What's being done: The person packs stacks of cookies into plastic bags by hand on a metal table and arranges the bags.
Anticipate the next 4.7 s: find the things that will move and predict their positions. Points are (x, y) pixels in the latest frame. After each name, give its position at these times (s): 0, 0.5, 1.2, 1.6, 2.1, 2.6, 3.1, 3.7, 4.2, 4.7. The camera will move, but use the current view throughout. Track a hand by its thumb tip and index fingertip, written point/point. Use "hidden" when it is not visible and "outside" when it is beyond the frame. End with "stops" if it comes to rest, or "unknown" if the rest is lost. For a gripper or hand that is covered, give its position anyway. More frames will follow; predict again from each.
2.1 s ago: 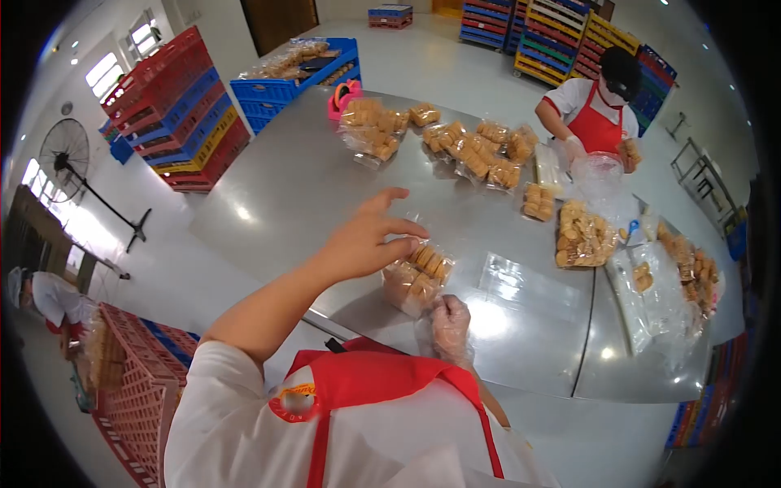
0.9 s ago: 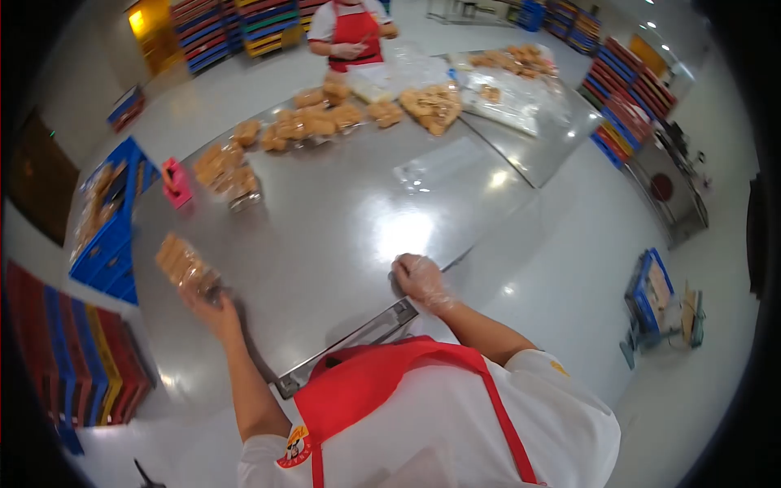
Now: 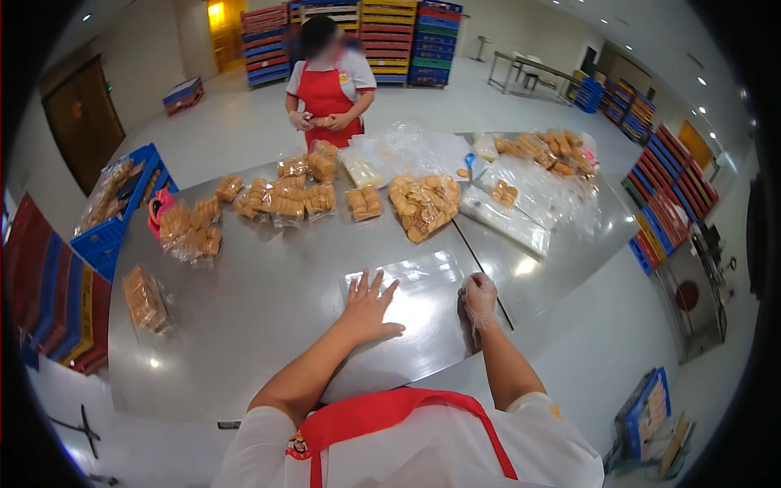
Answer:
empty clear plastic bag: (405, 283) (403, 282) (416, 304) (421, 324) (423, 315) (421, 329) (423, 344) (413, 337) stops
left hand: (399, 319)/(393, 285) (389, 299)/(388, 291) (405, 278)/(407, 291) (394, 276)/(392, 297) (415, 289)/(421, 303) (423, 314)/(428, 321) (428, 327)/(421, 329) (407, 310)/(409, 319) stops
right hand: (469, 280)/(464, 281) (463, 280)/(460, 284) (426, 274)/(425, 273) (414, 317)/(418, 326) (439, 276)/(436, 276) (424, 298)/(422, 301) (415, 326)/(403, 295) (418, 322)/(407, 312) stops

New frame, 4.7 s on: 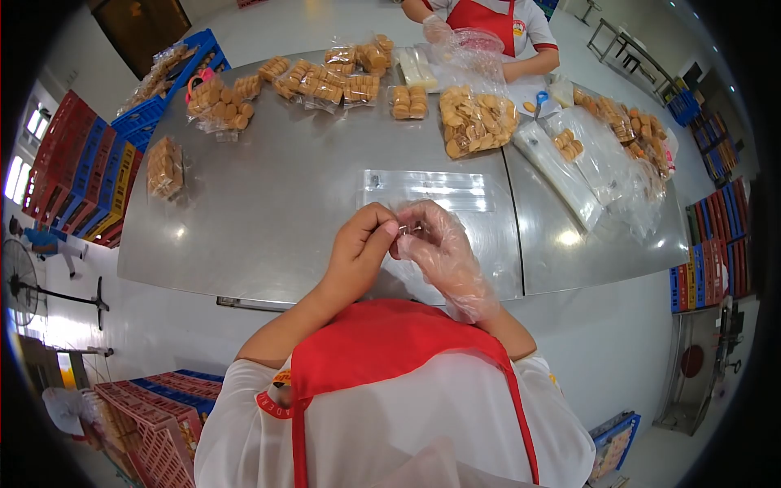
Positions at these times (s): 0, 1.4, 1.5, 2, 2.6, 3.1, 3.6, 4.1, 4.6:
empty clear plastic bag: (403, 262) (390, 253) (388, 256) (382, 274) (377, 256) (367, 263) (355, 266) (433, 250) (393, 184)
left hand: (393, 223)/(394, 234) (349, 214)/(355, 206) (347, 220)/(358, 205) (364, 239)/(406, 189) (356, 233)/(363, 210) (338, 228)/(381, 216) (311, 240)/(369, 222) (367, 236)/(432, 179) (434, 232)/(452, 192)
right hand: (399, 241)/(396, 224) (434, 216)/(427, 218) (423, 226)/(420, 228) (402, 258)/(373, 246) (411, 238)/(385, 222) (426, 255)/(388, 255) (428, 277)/(404, 269) (408, 248)/(377, 217) (364, 174)/(350, 134)

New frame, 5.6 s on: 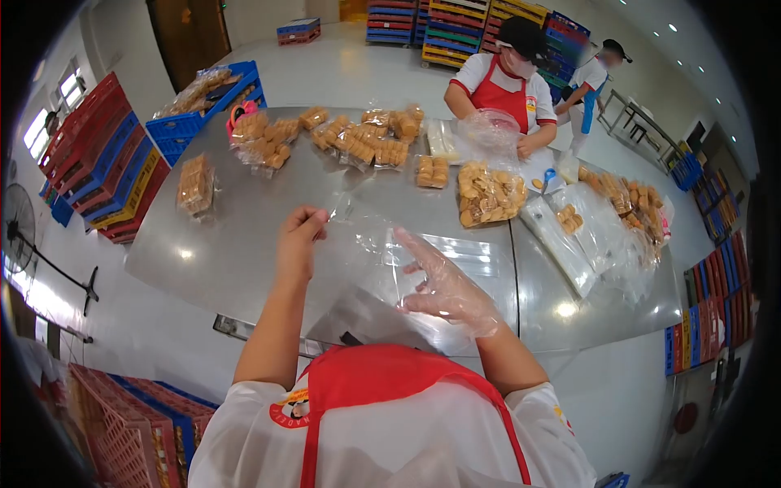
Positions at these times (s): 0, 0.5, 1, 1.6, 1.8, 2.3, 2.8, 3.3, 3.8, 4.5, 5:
empty clear plastic bag: (372, 259) (425, 296) (420, 287) (413, 302) (408, 289) (407, 298) (389, 293) (405, 296) (412, 287) (346, 285) (278, 220)
left hand: (323, 212)/(322, 217) (366, 234)/(365, 242) (361, 245)/(362, 250) (357, 256)/(357, 264) (350, 251)/(352, 258) (365, 267)/(367, 269) (343, 266)/(342, 258) (354, 268)/(366, 259) (363, 257)/(365, 245) (303, 248)/(305, 241) (244, 208)/(247, 207)
right hand: (398, 305)/(396, 231) (413, 318)/(417, 249) (422, 317)/(418, 268) (385, 312)/(372, 272) (382, 309)/(375, 271) (385, 324)/(374, 279) (395, 315)/(389, 296) (397, 313)/(390, 288) (384, 296)/(377, 264) (320, 293)/(320, 255) (271, 270)/(294, 235)

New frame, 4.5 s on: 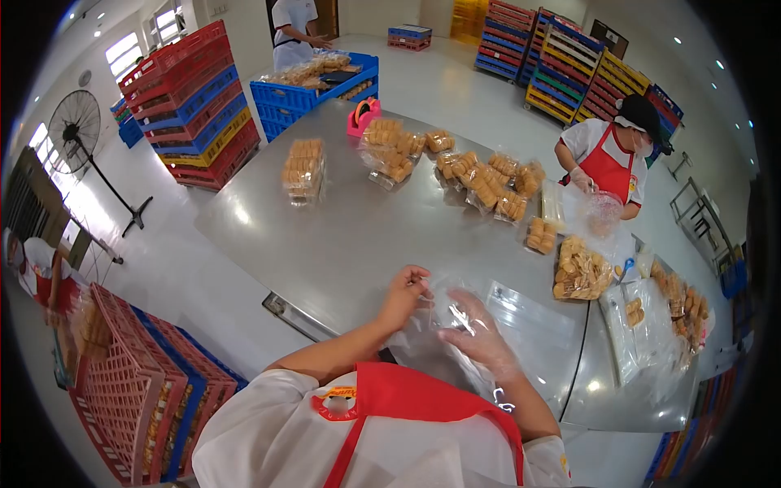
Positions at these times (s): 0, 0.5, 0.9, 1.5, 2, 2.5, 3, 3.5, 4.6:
empty clear plastic bag: (458, 329) (402, 243) (401, 271) (402, 266) (409, 270) (410, 267) (409, 270) (417, 277) (431, 270)
small pack of stacked cookies: (383, 132) (383, 132) (383, 132) (383, 132) (383, 132) (383, 132) (392, 132) (364, 229) (365, 290)
left hand: (425, 282)/(427, 274) (365, 216)/(365, 216) (372, 239)/(374, 233) (378, 245)/(378, 237) (372, 161)/(363, 137) (368, 158)/(372, 142) (379, 144)/(384, 137) (350, 194)/(351, 196) (364, 259)/(365, 264)
right hand: (440, 335)/(450, 299) (396, 299)/(430, 271) (420, 343)/(416, 344) (423, 279)/(420, 286) (438, 261)/(436, 268) (436, 264)/(434, 271) (436, 262)/(435, 271) (439, 265)/(437, 272) (482, 295)/(469, 295)

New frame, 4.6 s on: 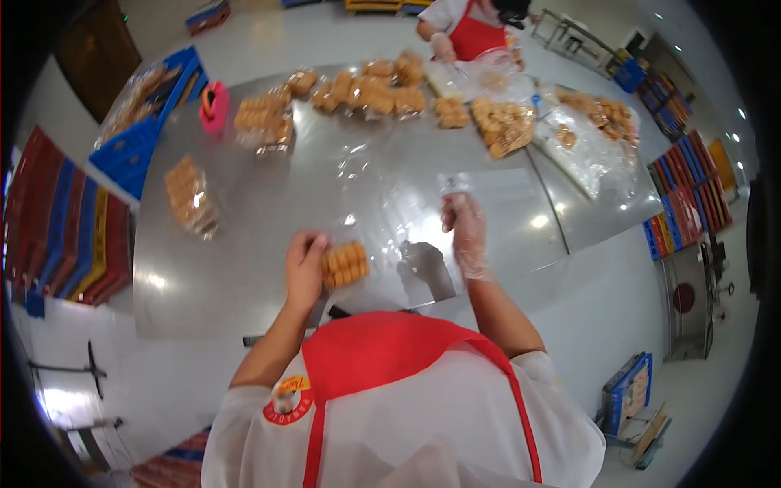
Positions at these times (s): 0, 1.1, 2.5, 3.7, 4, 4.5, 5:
small pack of stacked cookies: (344, 265) (375, 287) (373, 292) (377, 293) (375, 290) (382, 297) (380, 292)
left hand: (321, 237)/(324, 240) (369, 258)/(370, 259) (363, 275)/(369, 268) (361, 286)/(369, 276) (367, 302)/(375, 281) (364, 297)/(371, 281) (365, 285)/(371, 276)
right hand: (457, 193)/(442, 201) (376, 256)/(375, 257) (386, 264)/(384, 267) (395, 277)/(386, 276) (397, 286)/(389, 280) (395, 282)/(388, 278) (395, 298)/(388, 280)

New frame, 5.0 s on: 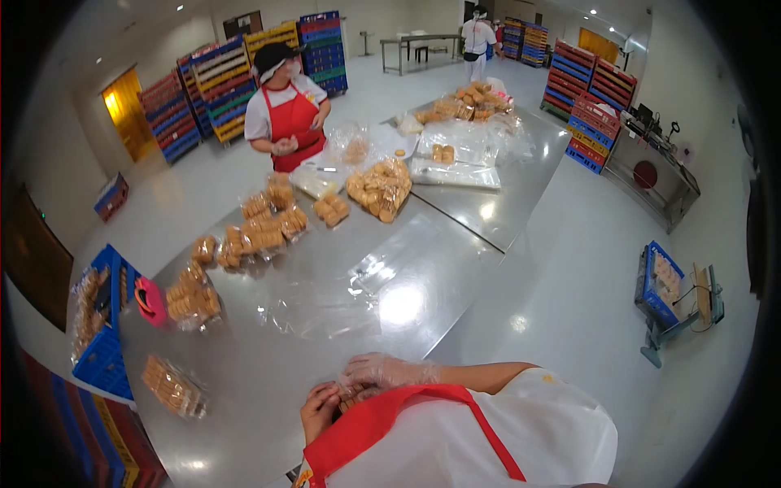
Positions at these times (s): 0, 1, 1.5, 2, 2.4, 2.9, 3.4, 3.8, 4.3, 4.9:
empty clear plastic bag: (320, 307) (320, 307) (448, 243) (435, 235) (440, 222) (429, 216) (429, 230) (424, 248) (418, 264) (419, 274)
small pack of stacked cookies: (354, 395) (381, 366) (505, 266) (535, 271) (536, 263) (530, 266) (528, 263) (514, 258) (479, 233) (475, 232)
left hand: (337, 397)/(337, 388) (359, 356)/(363, 352) (472, 247)/(472, 219) (498, 225)/(505, 211) (494, 215)/(503, 207) (484, 203)/(493, 193) (475, 226)/(485, 216) (461, 256)/(491, 246) (449, 282)/(465, 271) (442, 290)/(449, 267)
right hand: (360, 397)/(347, 387) (382, 387)/(361, 349) (502, 272)/(500, 253) (535, 269)/(533, 258) (536, 261)/(535, 250) (529, 265)/(527, 252) (531, 262)/(525, 249) (516, 257)/(509, 241) (482, 229)/(478, 217) (478, 228)/(474, 217)

